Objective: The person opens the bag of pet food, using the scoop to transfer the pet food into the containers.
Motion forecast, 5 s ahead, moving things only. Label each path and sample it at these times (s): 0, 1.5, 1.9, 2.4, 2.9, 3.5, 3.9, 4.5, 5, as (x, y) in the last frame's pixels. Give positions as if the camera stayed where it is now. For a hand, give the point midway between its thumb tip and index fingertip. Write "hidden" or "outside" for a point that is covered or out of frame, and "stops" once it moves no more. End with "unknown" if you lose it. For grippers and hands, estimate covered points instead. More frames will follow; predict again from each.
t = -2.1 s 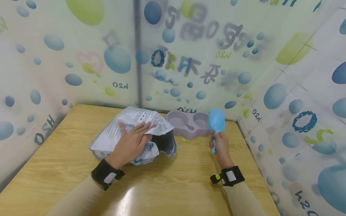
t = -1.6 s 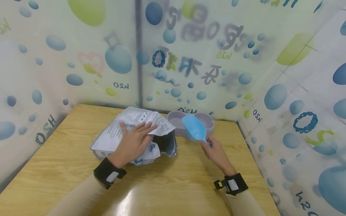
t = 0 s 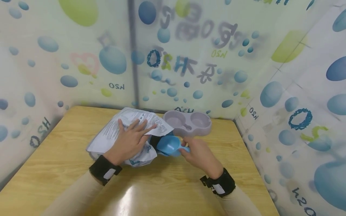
light blue plastic scoop: (171, 146) (166, 144) (167, 144) (169, 144) (169, 145) (172, 147) (172, 147) (182, 147) (191, 134)
right hand: (178, 150) (170, 148) (173, 149) (176, 149) (177, 150) (181, 152) (181, 153) (192, 152) (201, 143)

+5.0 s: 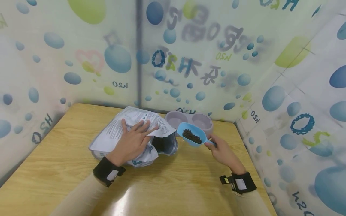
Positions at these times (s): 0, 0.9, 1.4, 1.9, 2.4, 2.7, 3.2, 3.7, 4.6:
light blue plastic scoop: (194, 135) (191, 123) (189, 123) (188, 122) (186, 121) stops
right hand: (203, 144) (198, 128) (195, 126) (193, 125) (191, 123) (191, 123) (192, 121) stops

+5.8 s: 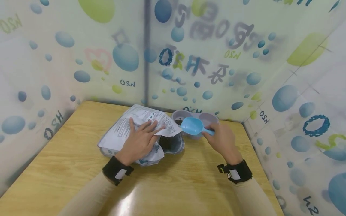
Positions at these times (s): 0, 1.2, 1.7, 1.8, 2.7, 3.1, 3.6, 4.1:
light blue plastic scoop: (194, 127) (197, 142) (188, 147) (187, 147) (180, 148) stops
right hand: (201, 131) (206, 146) (196, 146) (195, 146) (186, 147) stops

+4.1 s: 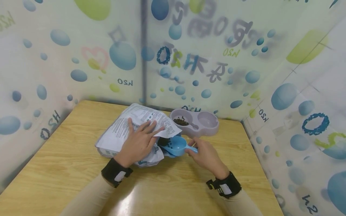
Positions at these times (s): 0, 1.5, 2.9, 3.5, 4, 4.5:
light blue plastic scoop: (177, 146) (178, 147) (194, 145) (199, 132) (197, 122) (194, 119)
right hand: (184, 149) (186, 152) (203, 152) (207, 139) (205, 127) (203, 126)

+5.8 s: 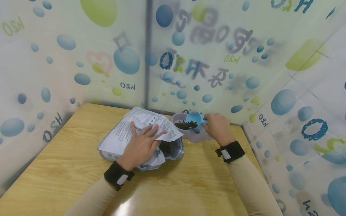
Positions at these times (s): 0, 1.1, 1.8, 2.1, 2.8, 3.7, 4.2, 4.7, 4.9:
light blue plastic scoop: (195, 121) (195, 121) (196, 123) (196, 124) (197, 131) (199, 152) (193, 155) (187, 154) (186, 154)
right hand: (201, 122) (200, 122) (202, 126) (204, 130) (205, 138) (208, 156) (202, 159) (195, 156) (194, 155)

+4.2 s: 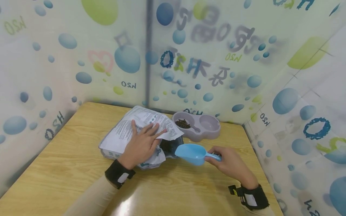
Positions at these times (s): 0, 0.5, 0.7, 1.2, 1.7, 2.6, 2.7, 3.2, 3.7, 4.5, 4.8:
light blue plastic scoop: (194, 154) (187, 153) (187, 153) (183, 152) (184, 152) (180, 151) stops
right hand: (203, 158) (196, 155) (194, 154) (190, 152) (190, 151) (185, 152) (184, 151) (183, 152) (184, 153) (187, 155) (188, 156)

